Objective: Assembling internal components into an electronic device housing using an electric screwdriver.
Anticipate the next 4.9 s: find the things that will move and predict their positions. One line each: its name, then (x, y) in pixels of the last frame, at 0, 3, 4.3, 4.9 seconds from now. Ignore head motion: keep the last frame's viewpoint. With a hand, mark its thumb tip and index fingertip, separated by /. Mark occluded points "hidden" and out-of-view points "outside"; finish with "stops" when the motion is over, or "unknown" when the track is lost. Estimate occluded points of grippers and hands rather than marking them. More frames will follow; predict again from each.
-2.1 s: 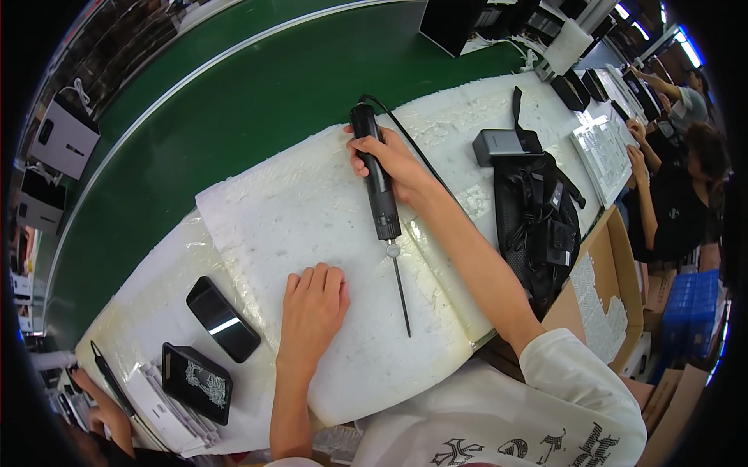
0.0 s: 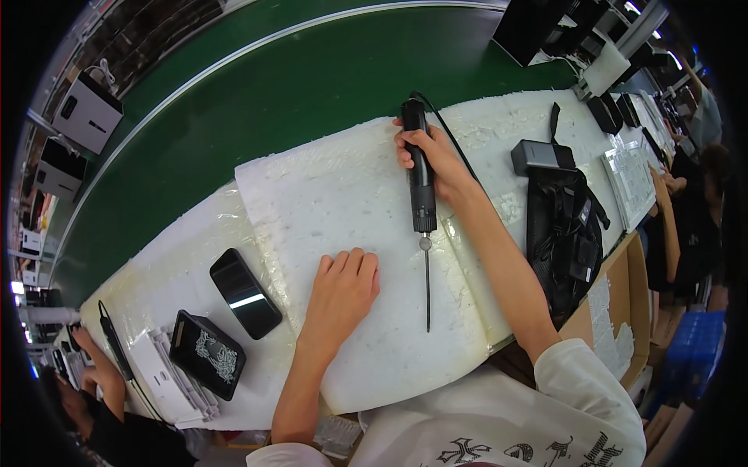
left hand: (373, 273)/(369, 270) (371, 274)/(369, 272) (295, 243)/(301, 252) (306, 249)/(315, 259)

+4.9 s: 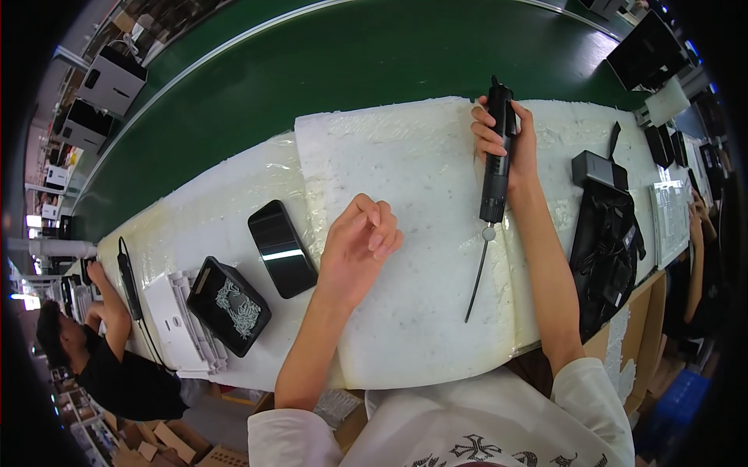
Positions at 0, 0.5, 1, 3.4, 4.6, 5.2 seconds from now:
black electric screwdriver: hidden (496, 163) (497, 163) hidden (494, 158) (489, 148)

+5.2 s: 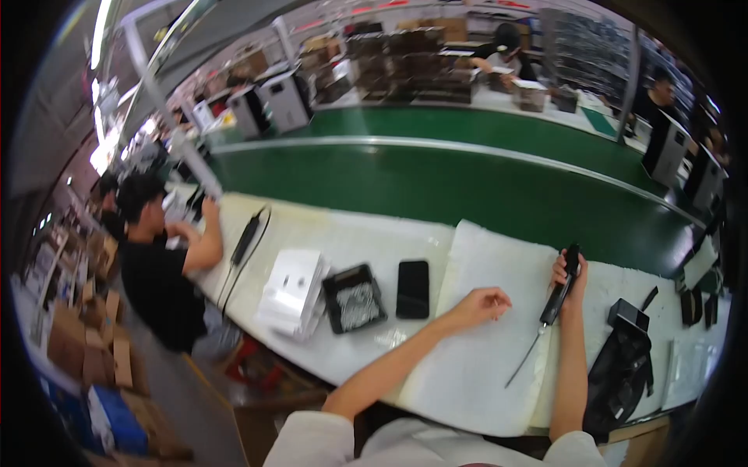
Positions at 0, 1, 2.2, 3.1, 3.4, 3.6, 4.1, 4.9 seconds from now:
black electric screwdriver: (561, 290) (567, 281) (592, 274) (594, 271) (593, 270) (595, 265) (596, 266) (572, 278)
left hand: (506, 309)/(506, 307) (422, 354)/(424, 353) (470, 357)/(467, 356) (472, 353)/(468, 353) (475, 349)/(473, 351) (476, 351)/(476, 352) (480, 349)/(477, 349) (444, 348)/(447, 352)
right hand: (580, 254)/(566, 252) (584, 247)/(568, 244) (594, 243)/(585, 237) (596, 240)/(585, 234) (596, 238)/(585, 235) (598, 234)/(584, 233) (598, 236)/(586, 232) (581, 244)/(571, 241)

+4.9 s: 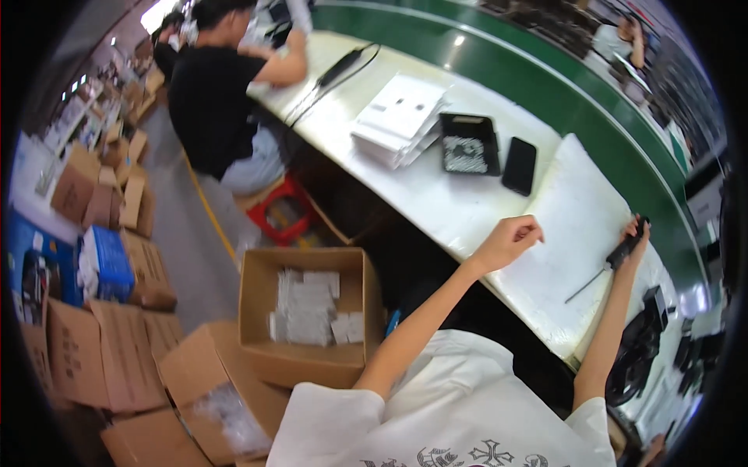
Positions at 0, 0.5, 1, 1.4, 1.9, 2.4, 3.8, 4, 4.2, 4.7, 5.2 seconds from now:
black electric screwdriver: (625, 246) (612, 242) (612, 240) (610, 241) (613, 242) (612, 244) (617, 246) stops
left hand: (539, 234)/(537, 241) (524, 239)/(524, 246) (531, 269)/(526, 265) (554, 247)/(550, 241) (551, 252)/(550, 249) (556, 255)/(561, 251) stops

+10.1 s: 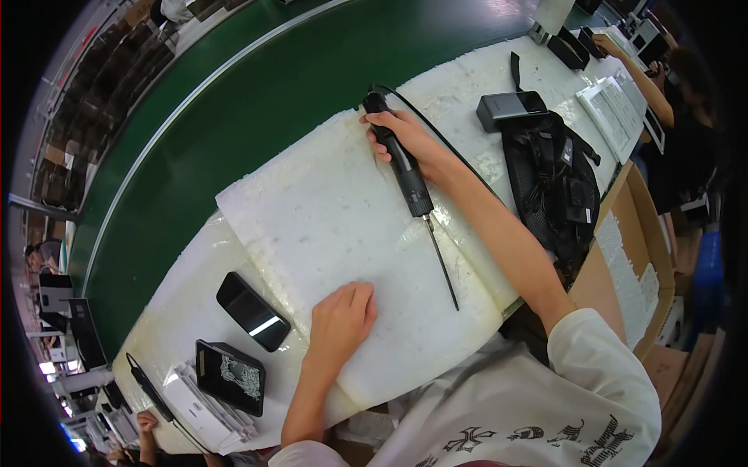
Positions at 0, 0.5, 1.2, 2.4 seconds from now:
right hand: (368, 119)/(370, 126) (356, 133)/(359, 117) (363, 128)/(371, 112) (362, 128)/(371, 111)

